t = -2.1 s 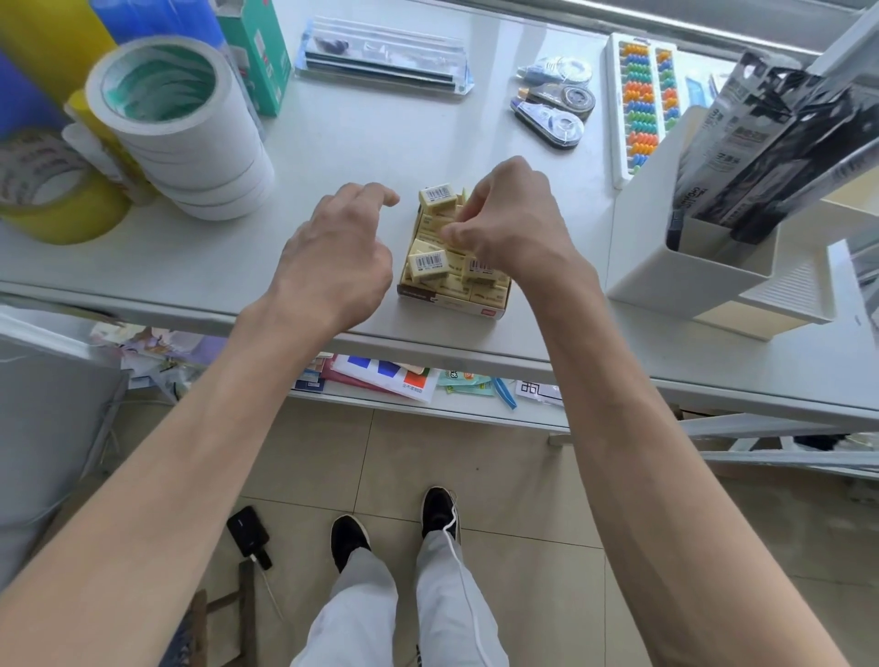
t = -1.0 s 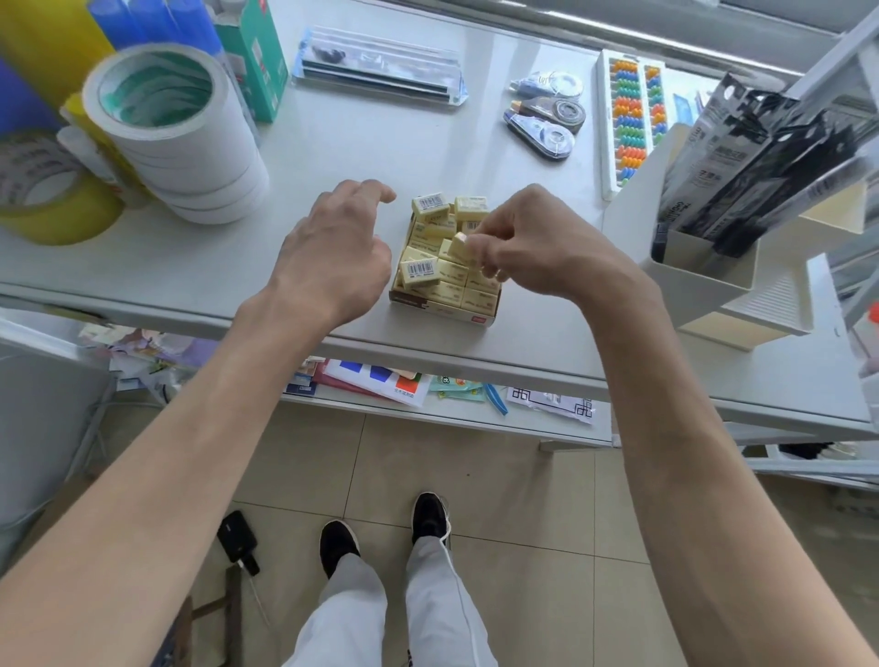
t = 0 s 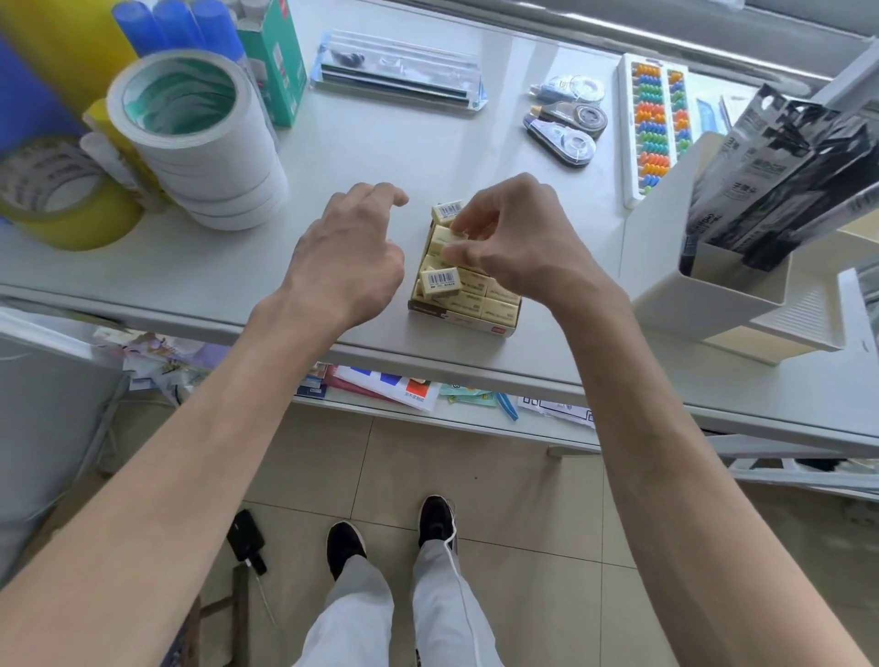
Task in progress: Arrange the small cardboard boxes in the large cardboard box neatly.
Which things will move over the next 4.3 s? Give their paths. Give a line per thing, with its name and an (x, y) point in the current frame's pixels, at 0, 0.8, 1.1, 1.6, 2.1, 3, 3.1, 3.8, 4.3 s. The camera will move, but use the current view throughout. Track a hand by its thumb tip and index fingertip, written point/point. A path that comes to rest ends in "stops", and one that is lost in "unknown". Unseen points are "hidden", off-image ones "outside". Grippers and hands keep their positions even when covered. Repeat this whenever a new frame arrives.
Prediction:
small yellow box: (492, 213) (492, 213) (492, 213) (492, 213) (481, 200) (488, 255) (496, 275) (507, 271) (507, 271)
small yellow box: (495, 236) (495, 236) (495, 236) (495, 236) (495, 236) (495, 236) (495, 236) (497, 236) (475, 233)
left hand: (383, 234)/(400, 183) (382, 226)/(401, 174) (384, 222)/(401, 170) (400, 226)/(415, 175) (403, 226)/(417, 173) (415, 226)/(427, 174) (418, 229)/(431, 177) (406, 219)/(421, 169) (402, 215)/(415, 165)
right hand: (443, 252)/(456, 235) (482, 234)/(450, 239) (530, 197)/(512, 190) (489, 226)/(513, 194) (487, 185)/(491, 177) (492, 267)/(489, 243) (492, 280)/(487, 263) (486, 242)/(488, 224) (480, 225)/(471, 229)

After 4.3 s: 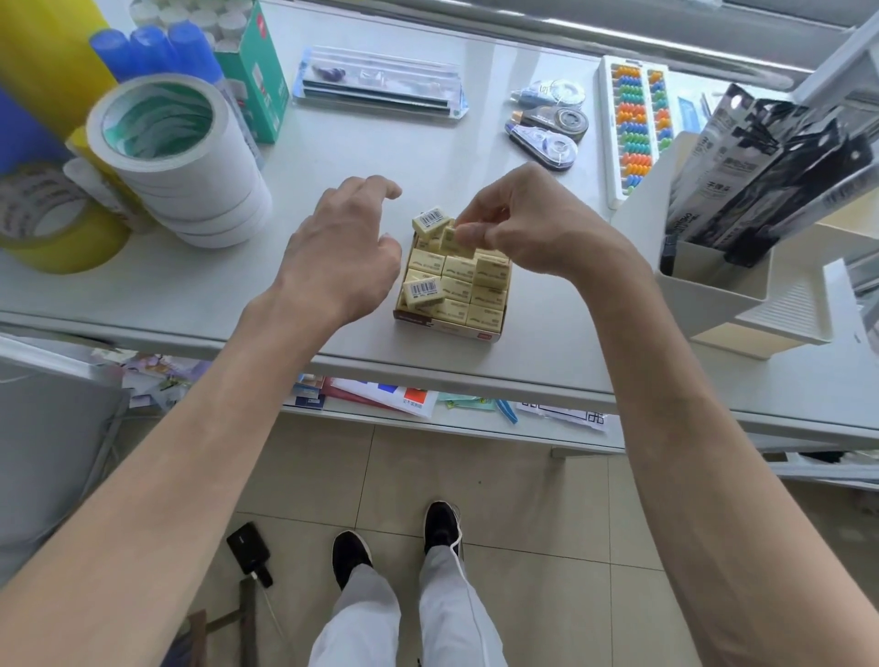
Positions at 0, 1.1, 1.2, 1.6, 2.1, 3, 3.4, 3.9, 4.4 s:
small yellow box: (457, 241) (443, 273) (443, 273) (443, 273) (481, 232) (464, 249) (462, 253) (460, 251) hidden
small yellow box: hidden hidden hidden (437, 297) (392, 466) hidden hidden hidden hidden
left hand: (382, 227)/(394, 177) (391, 235)/(401, 184) (387, 233)/(400, 182) (384, 236)/(403, 182) (405, 243)/(417, 195) (398, 239)/(407, 188) (397, 241)/(409, 190) (381, 238)/(391, 186) (380, 240)/(390, 189)
right hand: (461, 233)/(453, 238) (501, 248)/(491, 248) (493, 242)/(483, 233) (453, 297)/(447, 273) (490, 238)/(480, 215) (450, 239)/(459, 236) (450, 245)/(459, 243) (443, 212)/(455, 218) (433, 236)/(418, 214)

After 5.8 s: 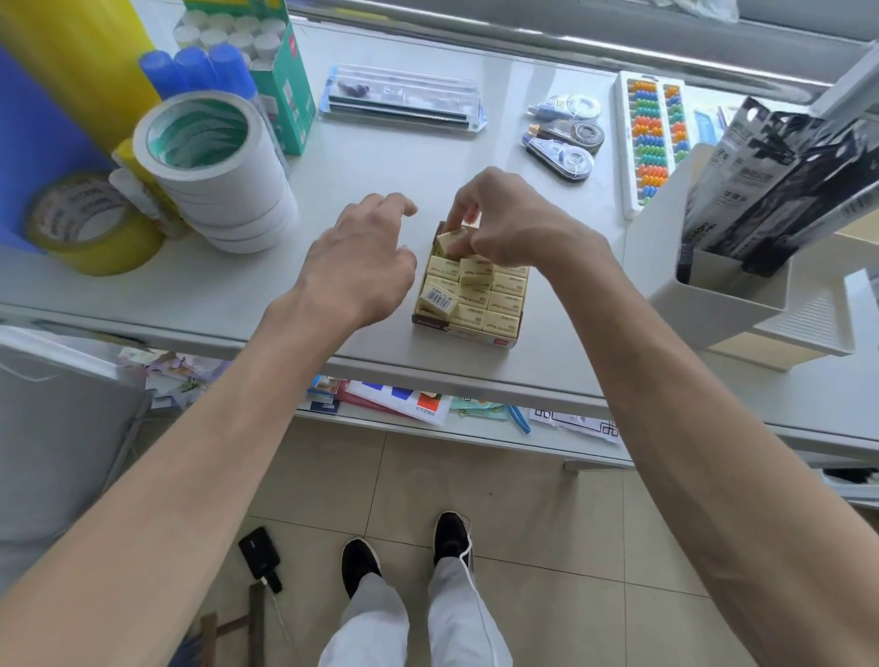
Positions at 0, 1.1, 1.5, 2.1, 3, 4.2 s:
small yellow box: (475, 272) (474, 255) (450, 235) stops
small yellow box: (438, 298) (438, 298) (438, 298) (438, 297) (485, 239) (488, 238)
left hand: (402, 240)/(411, 194) (409, 239)/(418, 194) (408, 234)/(416, 190) (400, 231)/(410, 187) (413, 231)/(422, 192) (427, 234)/(441, 194)
right hand: (446, 242)/(445, 234) (475, 271)/(476, 249) (455, 246)/(460, 229) (423, 315)/(448, 279) (495, 225)/(481, 224) (493, 227)/(498, 228)

